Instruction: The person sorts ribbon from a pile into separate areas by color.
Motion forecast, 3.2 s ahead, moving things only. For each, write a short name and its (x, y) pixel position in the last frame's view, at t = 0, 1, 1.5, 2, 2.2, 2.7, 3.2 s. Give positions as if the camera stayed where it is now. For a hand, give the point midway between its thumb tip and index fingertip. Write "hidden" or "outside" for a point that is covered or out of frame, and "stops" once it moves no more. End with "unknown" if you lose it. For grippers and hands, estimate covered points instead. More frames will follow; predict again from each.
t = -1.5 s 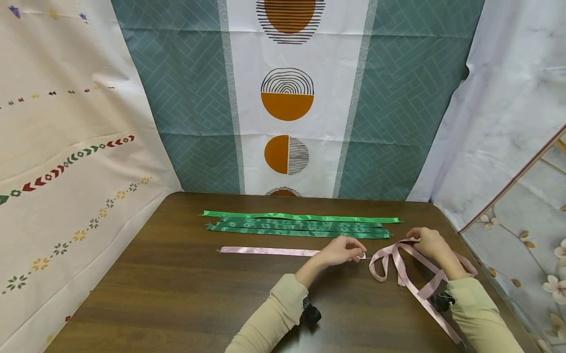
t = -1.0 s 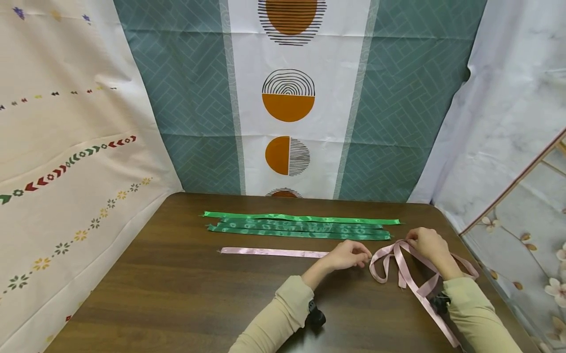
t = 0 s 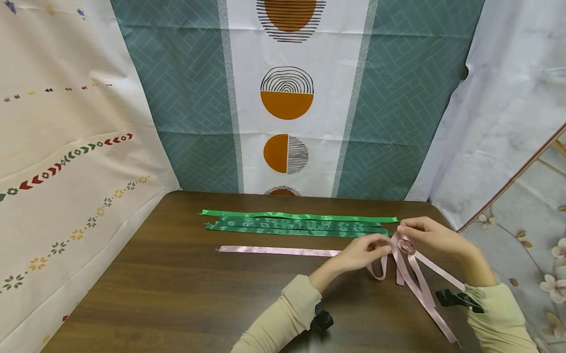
long pink satin ribbon: (400, 235) (411, 218) (402, 216) (375, 217) (357, 216) (336, 224) (302, 239)
left hand: (390, 246) (360, 245) (322, 236) (264, 228) (238, 226) (192, 229) (159, 243)
right hand: (402, 237) (424, 214) (428, 212) unknown

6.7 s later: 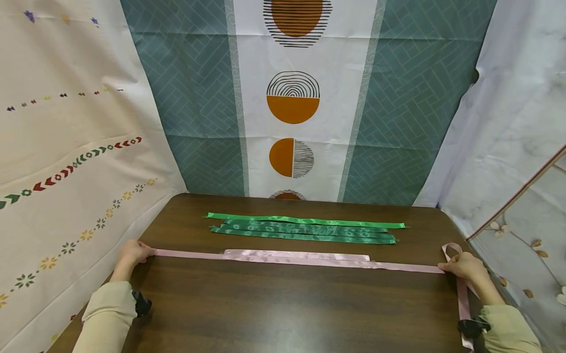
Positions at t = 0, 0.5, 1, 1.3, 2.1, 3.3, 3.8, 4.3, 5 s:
medium-length pink satin ribbon: (461, 279) (461, 279) (461, 279) (461, 279) (461, 279) (461, 279) hidden hidden (443, 239)

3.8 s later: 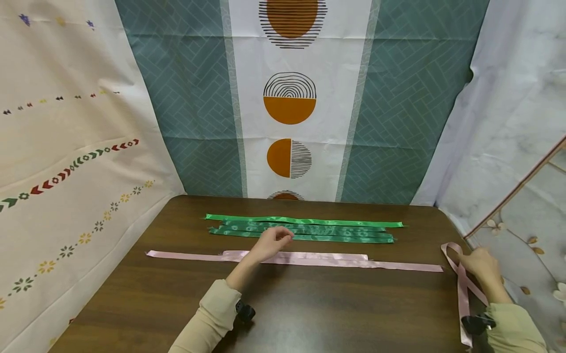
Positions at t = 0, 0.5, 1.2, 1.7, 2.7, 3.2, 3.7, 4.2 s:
medium-length pink satin ribbon: hidden hidden (439, 237) (394, 263) (363, 258) (334, 259) (315, 269) (303, 272)
left hand: (290, 238) (309, 245) (339, 254) (379, 257) (321, 262) (269, 256) (238, 265) (219, 272)

